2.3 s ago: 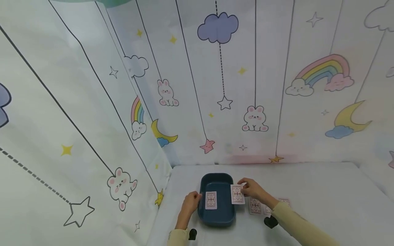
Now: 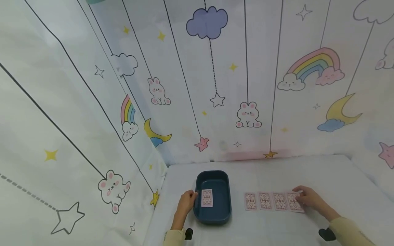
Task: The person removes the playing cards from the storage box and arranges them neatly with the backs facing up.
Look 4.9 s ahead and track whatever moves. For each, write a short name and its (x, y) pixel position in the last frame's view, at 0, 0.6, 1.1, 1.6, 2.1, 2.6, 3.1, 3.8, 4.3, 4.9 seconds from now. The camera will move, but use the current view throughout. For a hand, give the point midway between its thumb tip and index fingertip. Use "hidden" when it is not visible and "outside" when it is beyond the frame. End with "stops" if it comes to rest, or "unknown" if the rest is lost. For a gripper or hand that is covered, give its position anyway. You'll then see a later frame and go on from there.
right hand: (297, 195) (298, 195) (299, 196) (287, 184) (268, 179) (248, 180) (228, 181) (211, 187) (208, 192) (208, 197)

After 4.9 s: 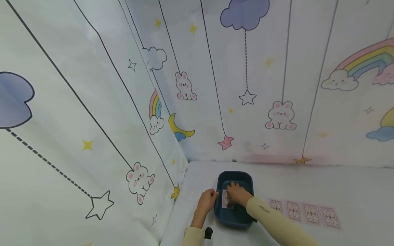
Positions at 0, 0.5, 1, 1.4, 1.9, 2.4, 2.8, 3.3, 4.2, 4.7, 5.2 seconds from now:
red-backed playing card: (227, 199) (226, 199) (228, 198) (232, 197) (243, 196) (264, 197) (277, 200) (292, 204) (312, 206) (324, 209) (339, 213)
right hand: (229, 199) (229, 195) (232, 191) (237, 190) (249, 190) (269, 191) (283, 194) (298, 198) (319, 200) (331, 202) (346, 207)

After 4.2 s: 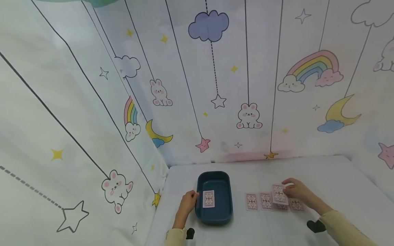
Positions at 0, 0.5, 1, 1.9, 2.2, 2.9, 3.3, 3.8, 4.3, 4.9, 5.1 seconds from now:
red-backed playing card: (280, 194) (290, 195) (301, 197) (310, 202) stops
right hand: (285, 188) (295, 188) (307, 191) (315, 196) (315, 197) (314, 197) (295, 189) (273, 184) (251, 181) (226, 181) (218, 183)

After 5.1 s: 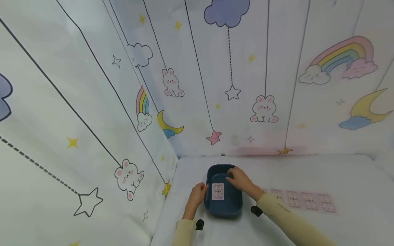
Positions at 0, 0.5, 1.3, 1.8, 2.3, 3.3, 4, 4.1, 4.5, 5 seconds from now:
red-backed playing card: (218, 191) (218, 191) (216, 191) (216, 191) (217, 190) (223, 189) (232, 186) (233, 187) stops
right hand: (228, 178) (218, 181) (220, 188) (218, 188) (219, 183) (227, 181) (236, 180) stops

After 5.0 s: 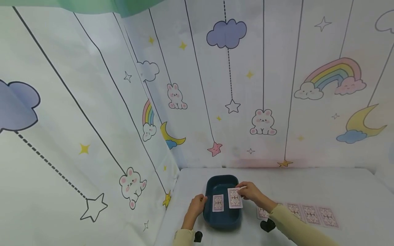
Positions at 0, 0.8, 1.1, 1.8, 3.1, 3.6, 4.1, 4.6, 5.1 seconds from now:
red-backed playing card: (235, 198) (250, 199) (258, 198) (275, 201) (328, 211) hidden hidden hidden (346, 217)
right hand: (239, 191) (253, 192) (262, 191) (278, 194) (333, 203) unknown

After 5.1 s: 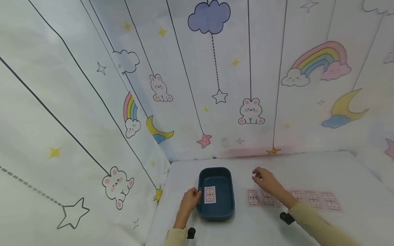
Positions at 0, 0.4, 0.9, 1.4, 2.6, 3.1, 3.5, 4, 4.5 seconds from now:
red-backed playing card: (210, 195) (210, 195) (209, 195) (208, 194) (213, 194) (232, 187) (250, 188) (269, 190) hidden
right hand: (255, 177) (218, 184) (211, 193) (212, 194) (217, 186) (234, 181) (251, 179) (273, 183) unknown

